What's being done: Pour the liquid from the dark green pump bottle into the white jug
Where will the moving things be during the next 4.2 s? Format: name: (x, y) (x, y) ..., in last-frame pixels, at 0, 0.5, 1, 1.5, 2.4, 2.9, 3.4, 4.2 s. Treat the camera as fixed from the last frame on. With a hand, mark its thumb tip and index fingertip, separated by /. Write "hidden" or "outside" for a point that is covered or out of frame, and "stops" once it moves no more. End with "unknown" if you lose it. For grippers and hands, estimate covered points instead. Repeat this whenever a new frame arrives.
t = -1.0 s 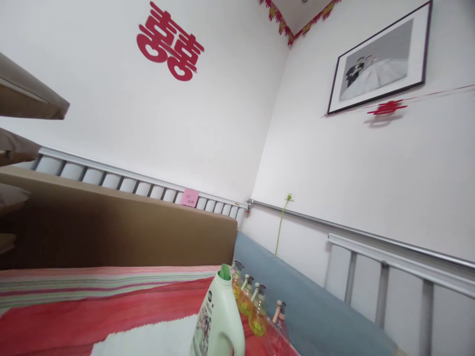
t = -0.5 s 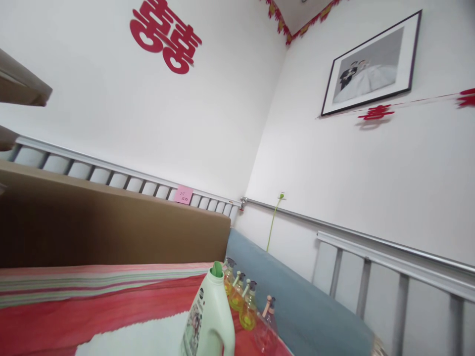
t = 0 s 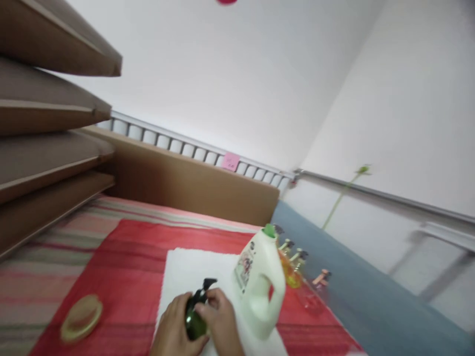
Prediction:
dark green bottle: hidden (186, 319) (187, 322) (182, 319) (181, 324) (175, 324) (165, 334) (165, 334)
black pump head with tube: (204, 291) (201, 289) (205, 292) (199, 291) (228, 277) (227, 278) (166, 321) (162, 306)
right hand: (195, 303)/(200, 301) (194, 299)/(197, 296) (198, 304)/(197, 291) (196, 302)/(196, 288) (218, 281)/(222, 269) (217, 282)/(221, 267) (175, 314)/(154, 310) (222, 333)/(218, 314)

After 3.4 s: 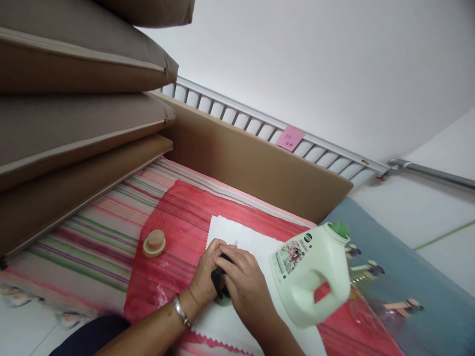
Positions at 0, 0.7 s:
black pump head with tube: (219, 271) (215, 258)
left hand: (231, 260)/(235, 253) (224, 249)/(227, 251)
right hand: (230, 270)/(212, 260) (269, 303)/(265, 286)

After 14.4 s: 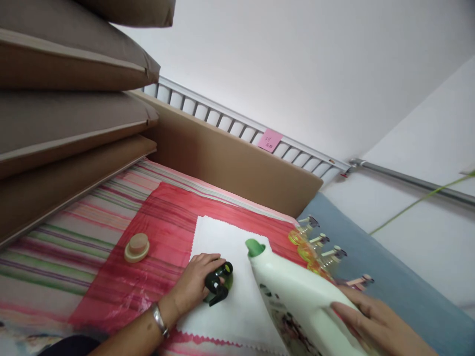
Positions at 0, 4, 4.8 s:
dark green bottle: (222, 279) (221, 288) (225, 293)
black pump head with tube: (215, 287) (220, 256) (225, 263)
white jug with green spout: (308, 309) (275, 244) (275, 244)
left hand: (221, 279)/(228, 262) (232, 270)/(225, 257) (230, 302)/(225, 265)

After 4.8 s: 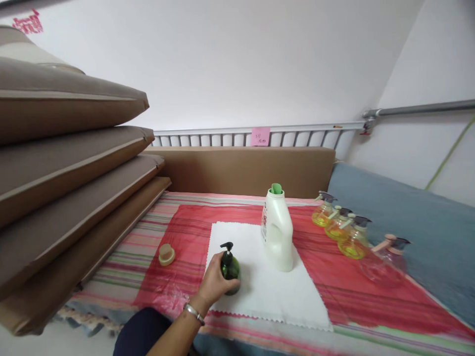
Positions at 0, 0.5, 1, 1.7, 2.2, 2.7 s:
dark green bottle: (231, 275) (241, 279) (244, 277) stops
black pump head with tube: (227, 252) (244, 263) (248, 262) (251, 264) stops
left hand: (236, 281)/(227, 254) (249, 299)/(238, 262) (253, 298)/(242, 264) stops

